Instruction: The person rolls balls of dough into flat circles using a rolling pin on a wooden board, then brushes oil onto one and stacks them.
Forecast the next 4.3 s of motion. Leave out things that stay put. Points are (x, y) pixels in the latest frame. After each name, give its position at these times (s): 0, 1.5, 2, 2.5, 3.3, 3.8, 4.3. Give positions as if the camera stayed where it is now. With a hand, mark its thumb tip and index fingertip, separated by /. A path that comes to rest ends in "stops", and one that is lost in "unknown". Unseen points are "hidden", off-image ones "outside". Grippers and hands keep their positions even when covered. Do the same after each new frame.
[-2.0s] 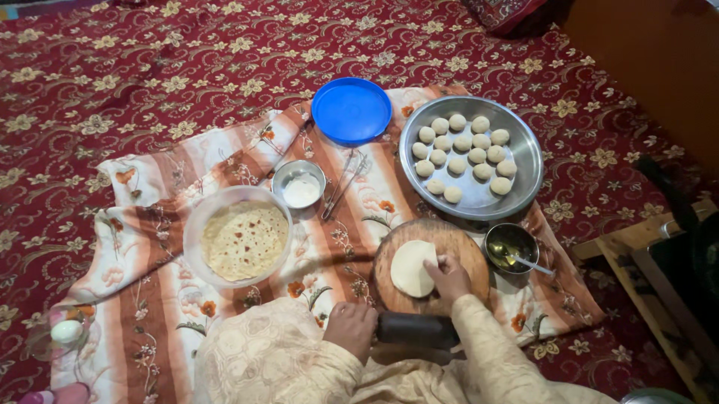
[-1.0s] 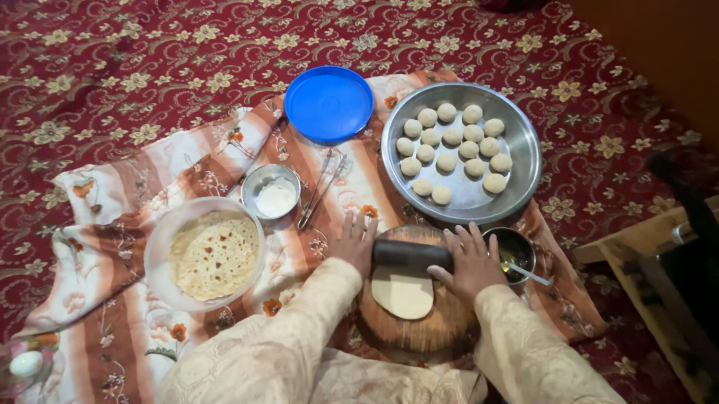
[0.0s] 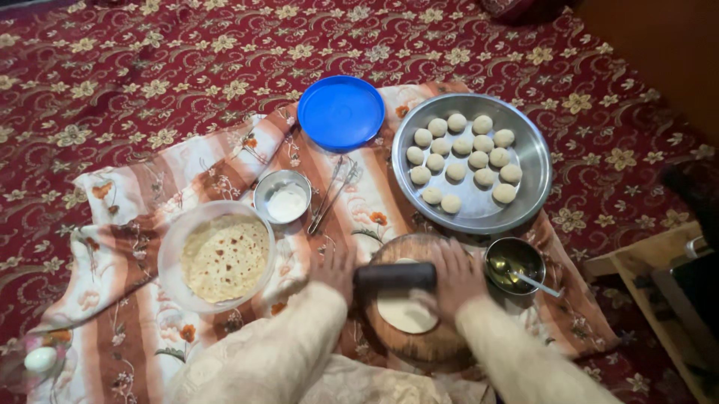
dark wooden rolling pin: (395, 277) (405, 365) (407, 364) (420, 287) (416, 278) (371, 236) (341, 250)
flattened dough circle: (407, 301) (411, 287) (414, 314) (412, 309) (412, 309) (417, 295) (406, 281)
left hand: (347, 271)/(352, 241) (356, 362)/(360, 344) (359, 347)/(363, 338) (371, 283)/(379, 249) (365, 282)/(368, 255) (370, 287)/(366, 287) (346, 309)/(340, 309)
right hand: (413, 295)/(439, 245) (417, 277)/(417, 272) (431, 349)/(425, 334) (445, 311)/(467, 269) (433, 293)/(463, 252) (432, 296)/(453, 282) (411, 275)/(417, 261)

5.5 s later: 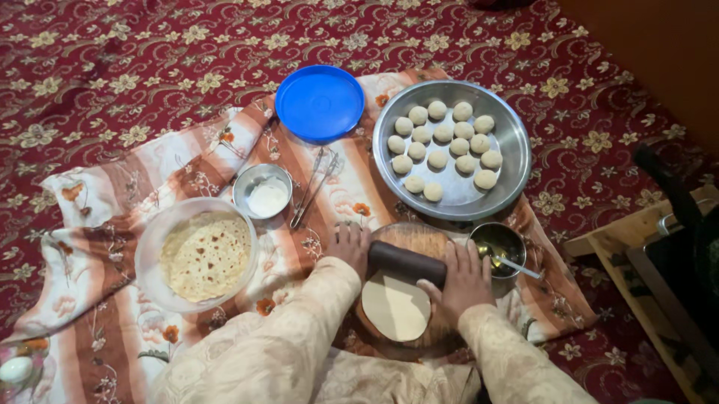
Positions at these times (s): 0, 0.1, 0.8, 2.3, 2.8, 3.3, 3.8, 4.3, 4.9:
dark wooden rolling pin: (407, 264) (402, 275) (386, 303) (354, 266) (343, 253) (333, 250) (406, 322) (404, 288) (380, 244)
flattened dough circle: (397, 304) (397, 304) (397, 304) (403, 296) (399, 298) (383, 294) (404, 307) (404, 307) (395, 288)
left hand: (362, 266)/(364, 226) (354, 280)/(358, 244) (332, 315)/(338, 284) (316, 300)/(309, 293) (317, 296)/(307, 284) (311, 295)/(300, 284) (350, 321)/(355, 298) (350, 295)/(354, 263) (344, 281)/(340, 272)
right hand: (422, 282)/(454, 244) (421, 297)/(453, 256) (402, 344)/(424, 275) (423, 282)/(438, 272) (404, 283)/(412, 274) (412, 315)/(402, 313) (424, 355)/(444, 289) (430, 319)/(448, 266) (413, 275)/(427, 259)

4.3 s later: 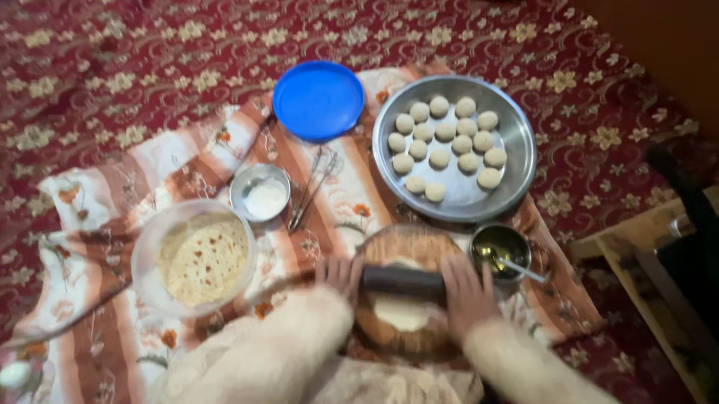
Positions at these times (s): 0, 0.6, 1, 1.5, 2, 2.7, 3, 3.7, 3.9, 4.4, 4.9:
dark wooden rolling pin: (403, 283) (379, 239) (339, 242) (322, 249) (305, 255) (361, 262) (399, 310) (400, 292) (403, 261) (389, 262) (380, 267)
flattened dough circle: (402, 303) (393, 283) (402, 287) (379, 309) (377, 316) (398, 311) stops
left hand: (350, 290)/(354, 258) (343, 276)/(340, 267) (331, 299)/(326, 280) (370, 305)/(363, 302) (358, 304)/(348, 302) (346, 306)/(332, 291) (350, 326)/(350, 285) (351, 304)/(352, 265) (355, 255)/(356, 233) (341, 267)/(343, 238) (331, 281)/(333, 252)
right hand: (429, 313)/(447, 260) (411, 269)/(426, 254) (403, 266)/(415, 258) (413, 284)/(396, 272) (404, 299)/(398, 288) (478, 291)/(482, 274) (436, 345)/(448, 295) (423, 321)/(446, 267) (418, 275)/(441, 228) (403, 274)/(428, 225) (394, 281)/(417, 231)

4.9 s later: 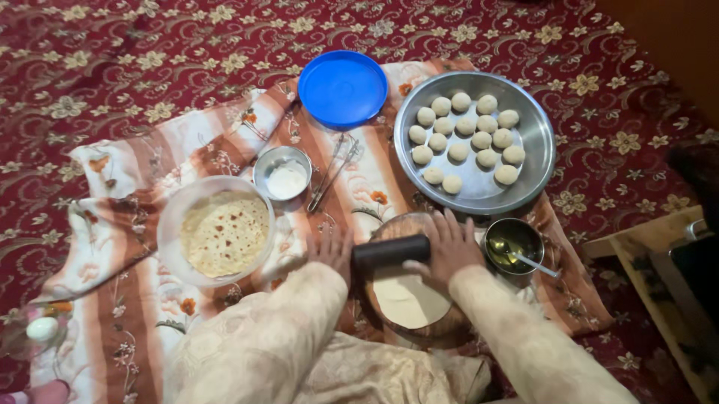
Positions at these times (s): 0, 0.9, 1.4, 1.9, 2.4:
dark wooden rolling pin: (391, 252) (386, 290) (367, 247) (364, 240) (359, 232)
left hand: (342, 265)/(345, 237) (335, 309)/(333, 288) (335, 282)/(326, 269) (334, 280)/(327, 263) (332, 274)/(323, 258)
right hand: (406, 266)/(430, 218) (416, 351)/(438, 286) (441, 255)/(456, 250) (423, 254)/(428, 253) (418, 272)/(414, 257)

